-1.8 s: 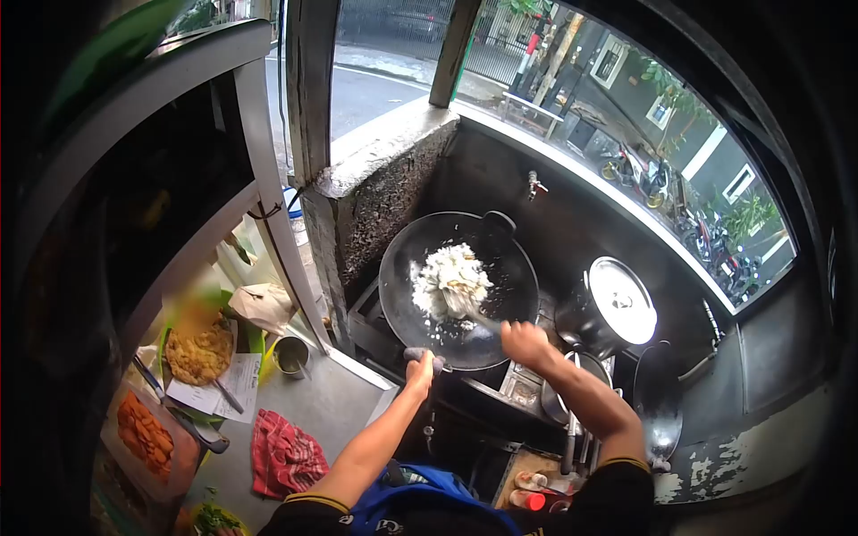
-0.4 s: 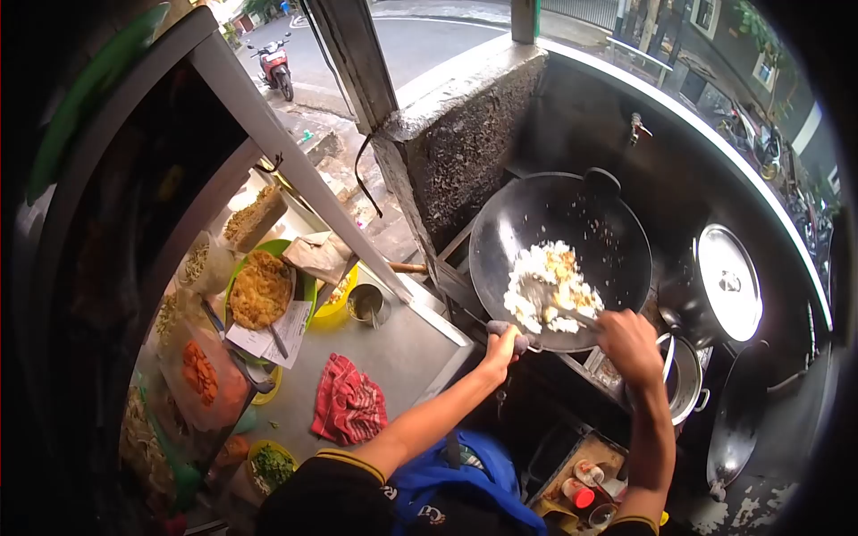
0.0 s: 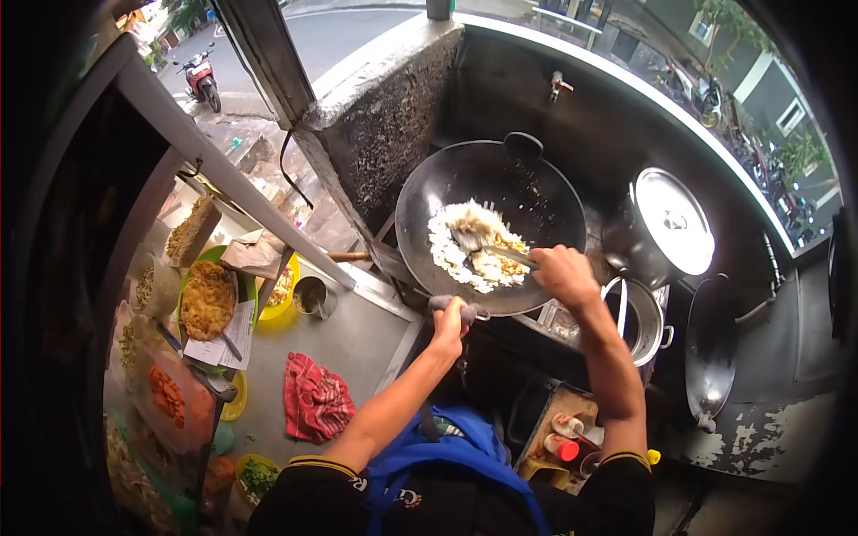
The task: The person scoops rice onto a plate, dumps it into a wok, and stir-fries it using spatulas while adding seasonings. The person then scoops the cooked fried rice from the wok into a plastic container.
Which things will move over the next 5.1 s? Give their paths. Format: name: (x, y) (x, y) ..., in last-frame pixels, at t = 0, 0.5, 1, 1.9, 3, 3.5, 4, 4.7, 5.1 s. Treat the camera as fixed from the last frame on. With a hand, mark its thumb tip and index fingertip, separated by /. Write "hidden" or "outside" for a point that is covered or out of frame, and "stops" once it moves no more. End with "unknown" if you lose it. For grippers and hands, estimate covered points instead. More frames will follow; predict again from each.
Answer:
large black wok with cloth-wrapped handle: (491, 228) (475, 238) (481, 210) (474, 207) stops
long metal wok spatula: (496, 249) (504, 239) (501, 275) (501, 228) (494, 206) (515, 242) (507, 213) (508, 241) (495, 211)
heap of fried rice: (476, 245) (475, 213) (481, 211) (471, 198) (472, 196) (478, 204) (470, 198) (476, 201) (465, 201)
left hand: (462, 304)/(461, 307) (464, 326)/(465, 331) (438, 278)/(461, 296) (450, 276)/(455, 308) stops
right hand: (543, 273)/(540, 267) (547, 281)/(548, 269) (545, 323)/(545, 304) (528, 266)/(531, 248) (525, 250)/(527, 224) (543, 283)/(546, 260) (542, 252)/(543, 229) (537, 293)/(541, 267) (528, 246)/(524, 223)

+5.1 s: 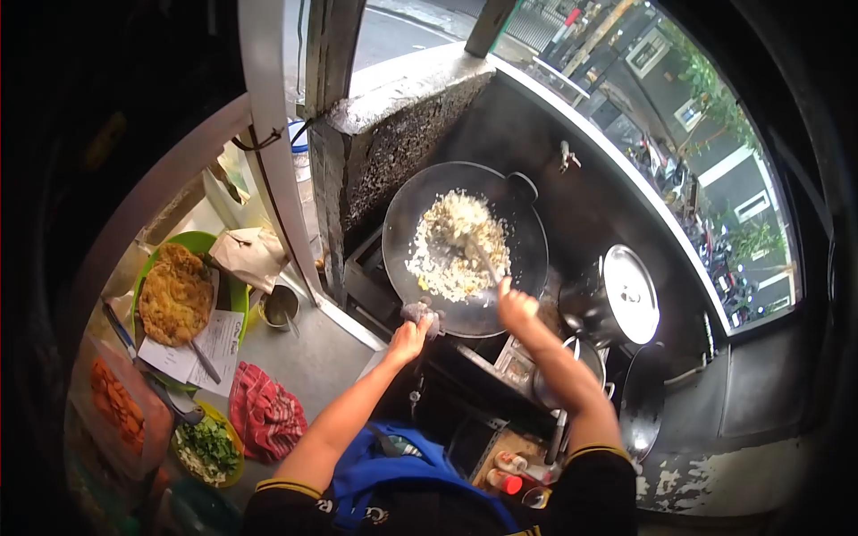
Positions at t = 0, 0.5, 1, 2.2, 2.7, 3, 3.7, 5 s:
large black wok with cloth-wrapped handle: (465, 249) (467, 268) (463, 299) (469, 276) (468, 286) (477, 278) (472, 281) (470, 247)
long metal wok spatula: (485, 261) (490, 314) (514, 321) (492, 308) (504, 306) (501, 302) (493, 323) (482, 268)
heap of fried rice: (459, 245) (451, 289) (476, 269) (461, 296) (465, 282) (460, 290) (455, 306) (464, 238)
left hand: (433, 319)/(424, 347) (434, 339)/(435, 350) (434, 375)/(433, 380) (440, 343)/(437, 346) (434, 364)/(432, 369) (433, 350)/(431, 359) (444, 350)/(444, 354) (438, 320)/(423, 342)
right hand: (508, 300)/(510, 279) (537, 324)/(530, 314) (562, 338)/(555, 331) (531, 328)/(526, 316) (552, 338)/(547, 322) (539, 333)/(533, 315) (530, 342)/(528, 327) (502, 304)/(508, 286)

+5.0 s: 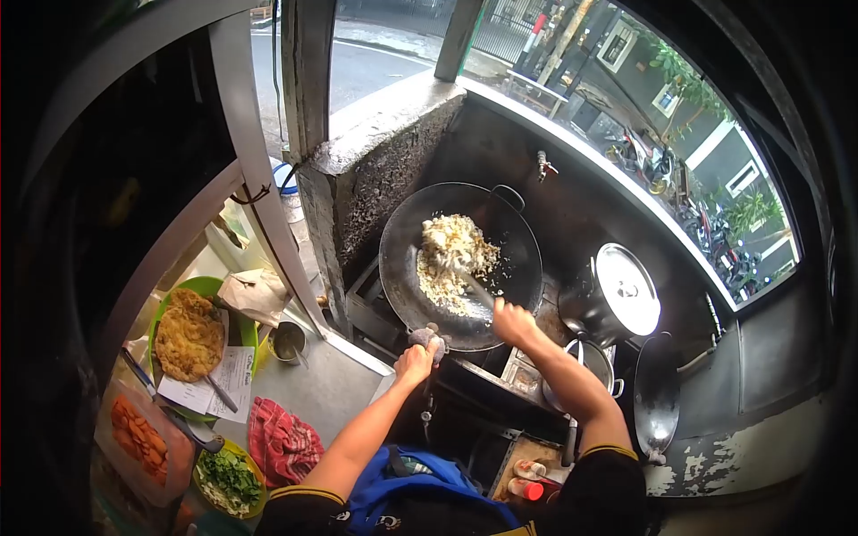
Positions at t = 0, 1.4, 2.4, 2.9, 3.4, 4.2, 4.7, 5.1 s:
large black wok with cloth-wrapped handle: (461, 267) (458, 264) (456, 262) (458, 263) (457, 263) (460, 261) (468, 294) (468, 301)
long metal wok spatula: (475, 285) (456, 313) (479, 307) (478, 279) (476, 292) (473, 316) (472, 306) (489, 308)
heap of fried rice: (454, 259) (453, 262) (454, 264) (454, 262) (450, 266) (455, 262) (454, 311) (458, 295)
left hand: (438, 340)/(427, 362) (433, 335)/(424, 365) (432, 334)/(424, 364) (432, 336)/(426, 365) (434, 336)/(429, 367) (428, 323)/(434, 336) (444, 365)/(442, 367) (444, 370)/(441, 373)
right hand: (498, 316)/(502, 299) (486, 362)/(491, 343) (503, 359)/(511, 336) (503, 332)/(507, 311) (492, 322)/(494, 305) (491, 368)/(500, 345) (525, 332)/(518, 314) (526, 326)/(522, 322)

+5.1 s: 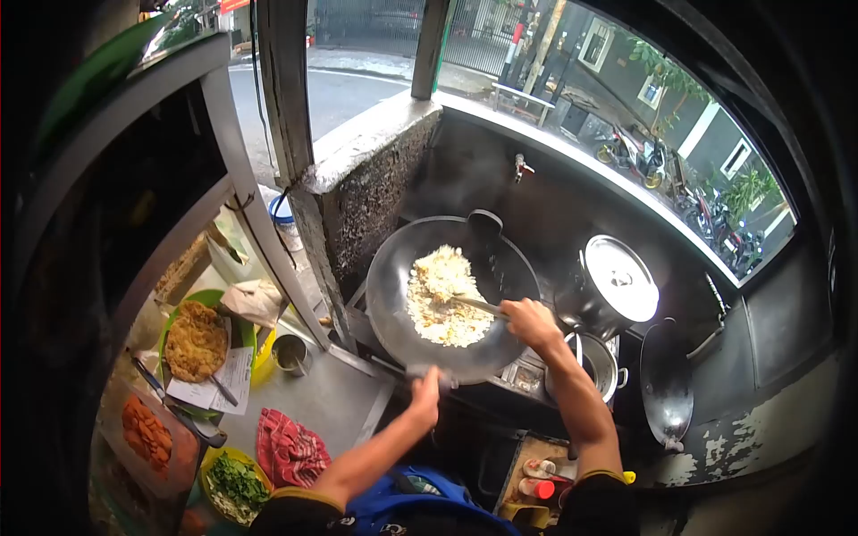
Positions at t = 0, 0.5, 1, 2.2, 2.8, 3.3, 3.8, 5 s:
large black wok with cloth-wrapped handle: (453, 299) (441, 328) (449, 312) (456, 280) stops
long metal wok spatula: (475, 304) (496, 317) (490, 315) (496, 485) outside outside stops
small metal seasoning spoon: hidden hidden hidden outside (574, 534) outside outside (572, 535)
left hand: (439, 370)/(437, 373) (434, 413)/(434, 414) (437, 386)/(437, 393) outside/(436, 525) outside outside outside outside
right hand: (513, 318)/(509, 315) (544, 340)/(536, 326) (517, 361)/(524, 344) outside outside/(579, 535) outside outside outside

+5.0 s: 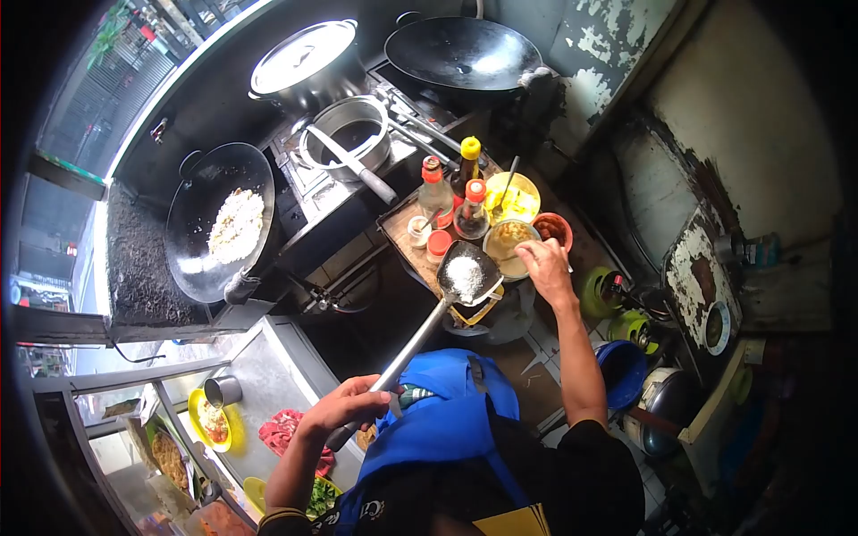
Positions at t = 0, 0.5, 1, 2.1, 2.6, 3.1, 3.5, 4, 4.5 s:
large black wok with cloth-wrapped handle: (221, 222) (221, 222) (221, 222) (221, 222) (221, 222) (221, 225) (216, 247) (222, 247) (227, 242)
long metal wok spatula: (426, 328) (427, 327) (229, 301) (207, 241) (224, 222) (213, 237) (207, 237) (209, 255) (189, 246)
small metal seasoning spoon: (511, 253) (535, 242) (490, 261) hidden hidden hidden hidden hidden hidden
heap of fried rice: (236, 225) (236, 225) (236, 225) (236, 225) (223, 221) (226, 224) (224, 241) (226, 257) (225, 244)
left hand: (391, 396)/(402, 394) (387, 395)/(401, 393) (243, 359)/(258, 345) (268, 310)/(280, 306) (271, 350)/(280, 346) (234, 277)/(249, 276) (227, 287)/(239, 287) (246, 300)/(249, 302) (255, 301)/(257, 303)
right hand: (521, 251)/(523, 248) (570, 240)/(569, 237) (490, 219)/(490, 208) (214, 226)/(221, 221) (261, 237)/(243, 227) (242, 232)/(234, 229) (228, 228)/(232, 226) (223, 218)/(220, 221) (208, 216)/(208, 214)

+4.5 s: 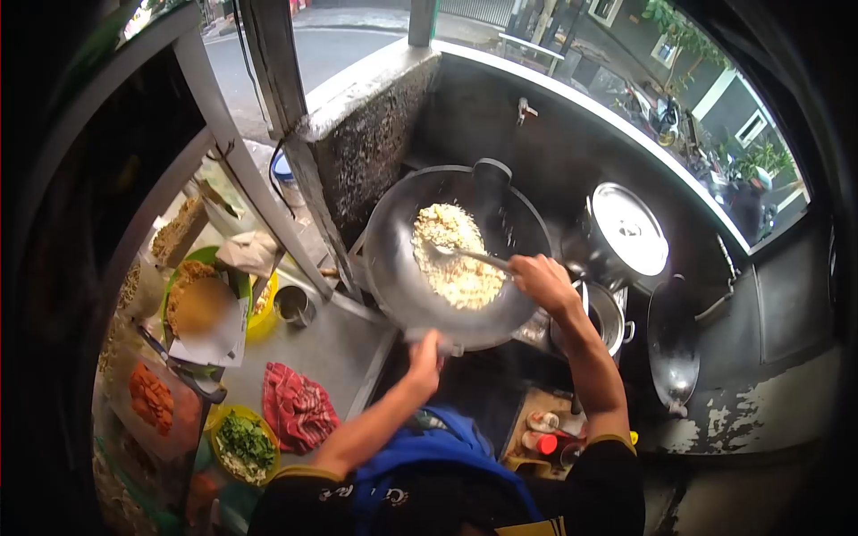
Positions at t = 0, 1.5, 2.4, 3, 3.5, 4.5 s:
large black wok with cloth-wrapped handle: (459, 257) (452, 240) (448, 271) (456, 238) (446, 272) (449, 238)
long metal wok spatula: (475, 256) (476, 252) (495, 271) (467, 255) (500, 258) (478, 236)
heap of fried rice: (456, 256) (446, 243) (452, 247) (444, 252) (449, 236) (446, 233)
left hand: (439, 340)/(437, 341) (451, 302)/(448, 309) (435, 348)/(434, 353) (441, 321)/(440, 325) (439, 345)/(437, 347) (453, 299)/(453, 305)
right hand: (521, 277)/(519, 273) (507, 277)/(508, 276) (542, 284)/(543, 277) (503, 267)/(502, 258) (548, 273)/(546, 264) (503, 259)/(505, 251)

